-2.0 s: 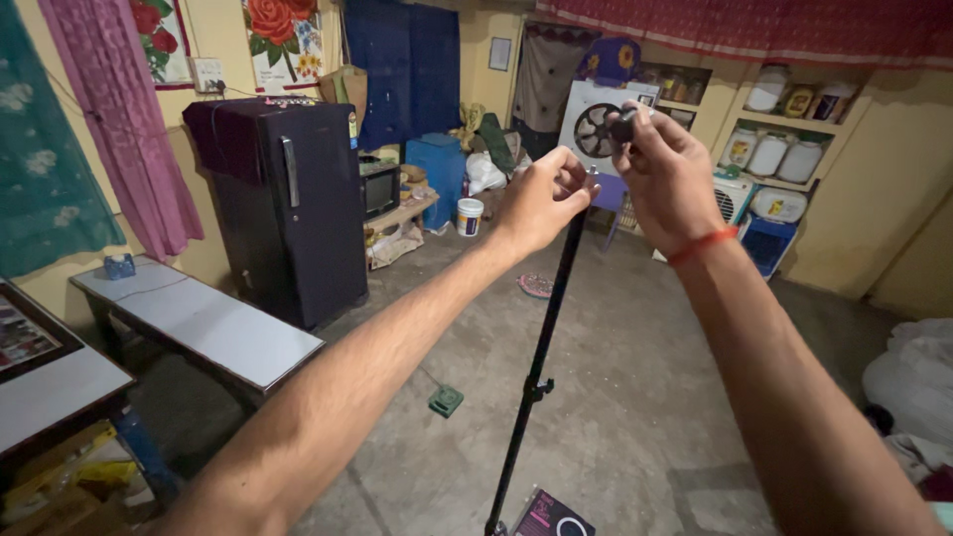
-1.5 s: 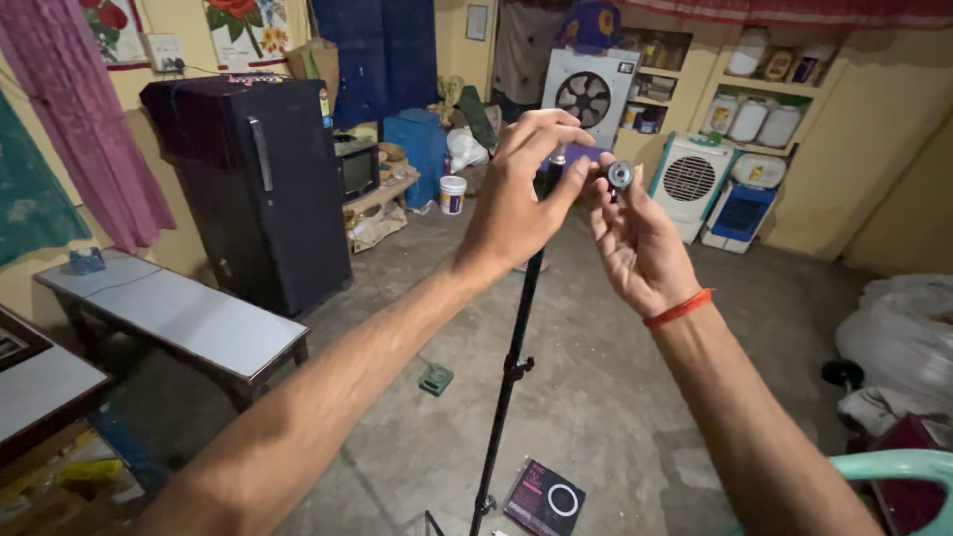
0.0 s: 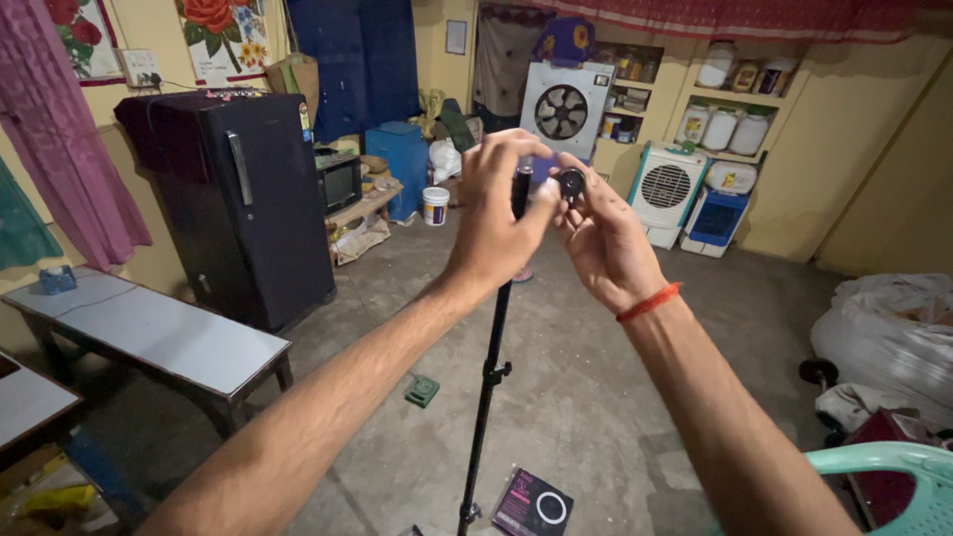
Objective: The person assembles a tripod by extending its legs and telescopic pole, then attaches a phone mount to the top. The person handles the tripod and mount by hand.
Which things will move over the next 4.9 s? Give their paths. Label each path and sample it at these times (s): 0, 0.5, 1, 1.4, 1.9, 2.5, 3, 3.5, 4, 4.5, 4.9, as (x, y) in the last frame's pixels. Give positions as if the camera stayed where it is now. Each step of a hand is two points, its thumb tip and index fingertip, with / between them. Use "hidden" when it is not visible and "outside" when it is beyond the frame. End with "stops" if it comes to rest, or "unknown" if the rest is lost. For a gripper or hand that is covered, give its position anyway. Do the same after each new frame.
small black ball-head mount: (569, 185) (551, 144) (534, 131) (528, 136) (530, 138) (532, 132) (531, 135) stops
left hand: (549, 186)/(544, 159) (532, 170)/(524, 147) (531, 171)/(521, 156) (534, 172)/(522, 162) (536, 174)/(523, 167) (534, 178)/(523, 164) (533, 175)/(522, 167) (534, 179)/(519, 165) (531, 180)/(516, 170) stops
right hand: (596, 180)/(569, 159) (570, 133)/(558, 124) (541, 125)/(535, 113) (531, 133)/(526, 115) (521, 139)/(521, 113) (517, 138)/(531, 121) (538, 144)/(532, 115) (521, 140)/(529, 118) (539, 133)/(531, 121) (527, 148)/(527, 122) (519, 151)/(533, 124)

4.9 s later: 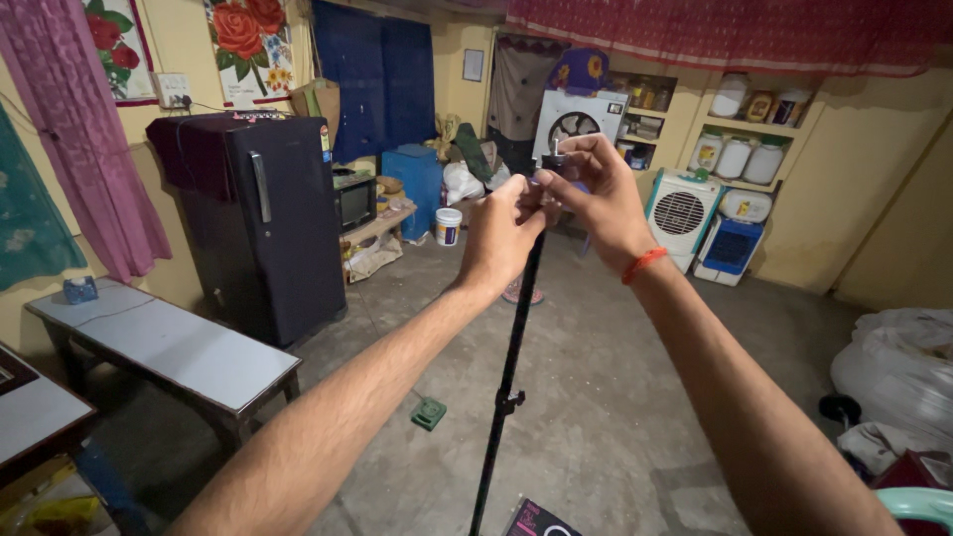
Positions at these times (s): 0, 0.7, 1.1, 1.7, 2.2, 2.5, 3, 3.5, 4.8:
right hand: (544, 179)/(558, 153) (544, 171)/(563, 155) (549, 166)/(562, 155) (547, 167)/(570, 155) (542, 168)/(566, 154) (569, 157)/(574, 154) (560, 171)/(569, 151) (560, 161)/(575, 155) (572, 157)/(566, 150)

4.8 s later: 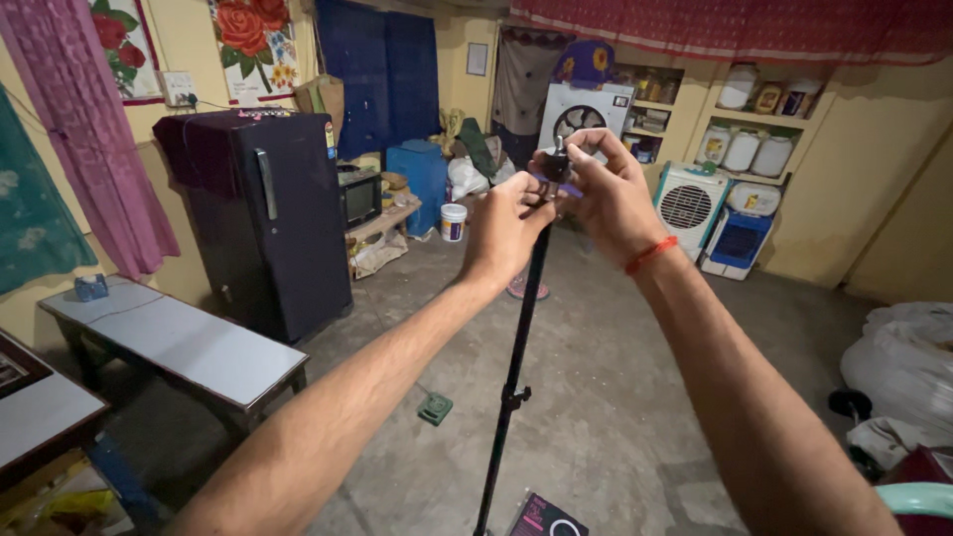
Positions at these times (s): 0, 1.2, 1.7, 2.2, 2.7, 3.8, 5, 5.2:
right hand: (576, 150)/(570, 142) (555, 157)/(551, 152) (563, 160)/(567, 151) (553, 169)/(546, 144) (569, 162)/(549, 146) (563, 164)/(568, 154) (555, 175)/(550, 158) (555, 174)/(546, 159)

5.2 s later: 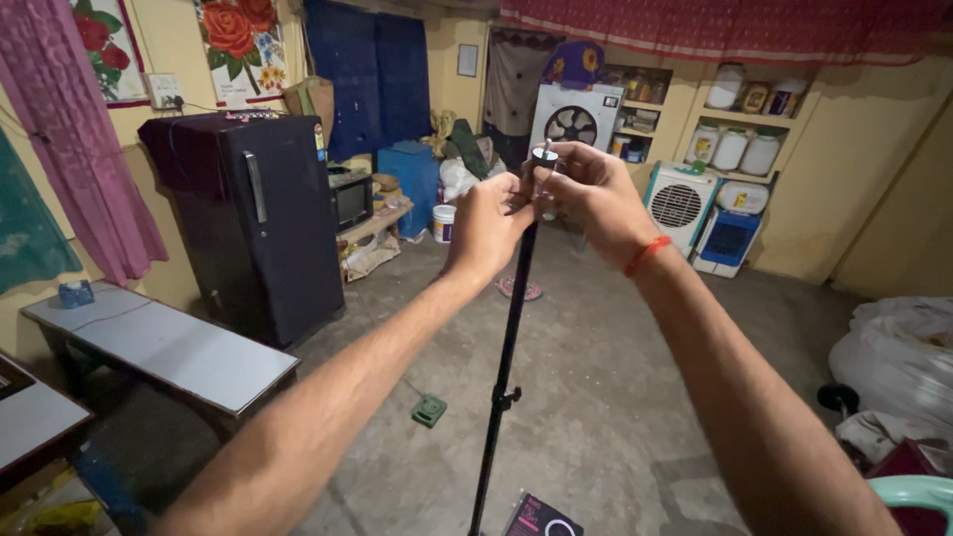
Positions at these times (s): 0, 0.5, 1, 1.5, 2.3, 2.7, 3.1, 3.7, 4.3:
left hand: (541, 201)/(533, 200) (549, 193)/(535, 199) (550, 220)/(541, 223) (548, 217)/(546, 225) (548, 215)/(548, 218) (548, 217)/(545, 222) (528, 186)/(543, 163) (541, 158)/(563, 163) (543, 157)/(564, 163)
right hand: (542, 171)/(533, 157) (534, 172)/(534, 157) (542, 172)/(535, 151) (529, 172)/(530, 168) (533, 167)/(543, 134) (544, 174)/(553, 140) (545, 171)/(564, 176) stops

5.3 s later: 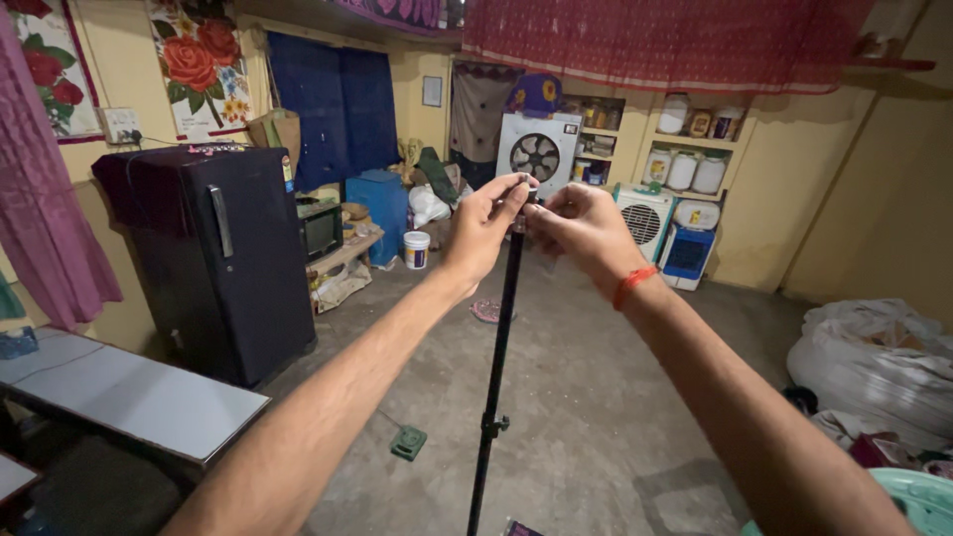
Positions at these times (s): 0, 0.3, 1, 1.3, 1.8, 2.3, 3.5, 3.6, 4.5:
right hand: (527, 205)/(538, 216) (536, 218)/(540, 197) (534, 219)/(533, 195) (530, 224)/(533, 198) (528, 221)/(547, 207) (526, 217)/(544, 207) (528, 213)/(546, 215) (529, 215)/(546, 212) (527, 221)/(544, 206)

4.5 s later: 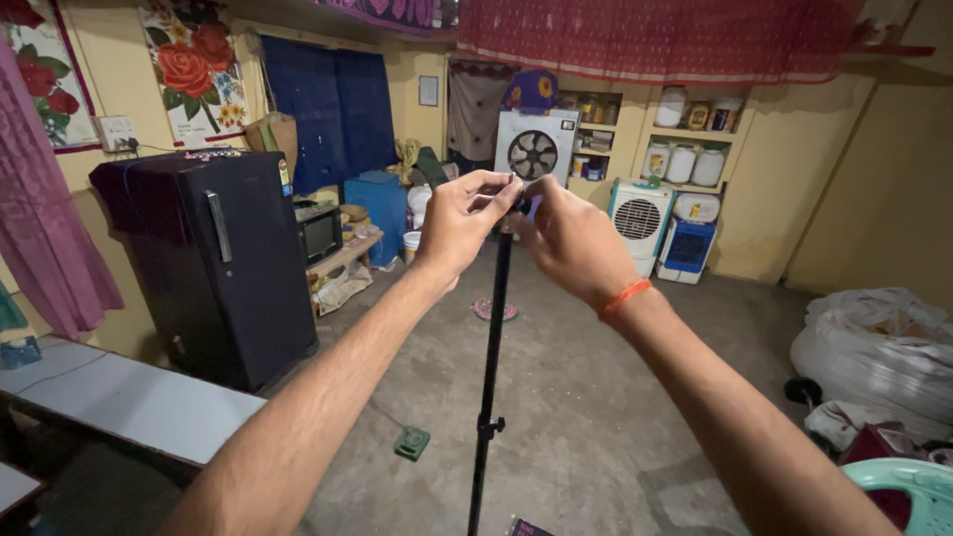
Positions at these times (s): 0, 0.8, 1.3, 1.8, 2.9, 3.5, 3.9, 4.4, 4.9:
left hand: (515, 189)/(518, 183) (512, 201)/(514, 176) (508, 211)/(514, 193) (484, 225)/(484, 193) outside outside outside outside outside
right hand: (517, 220)/(534, 204) (522, 214)/(539, 203) (520, 208)/(532, 214) (575, 222)/(550, 210) outside outside outside outside outside

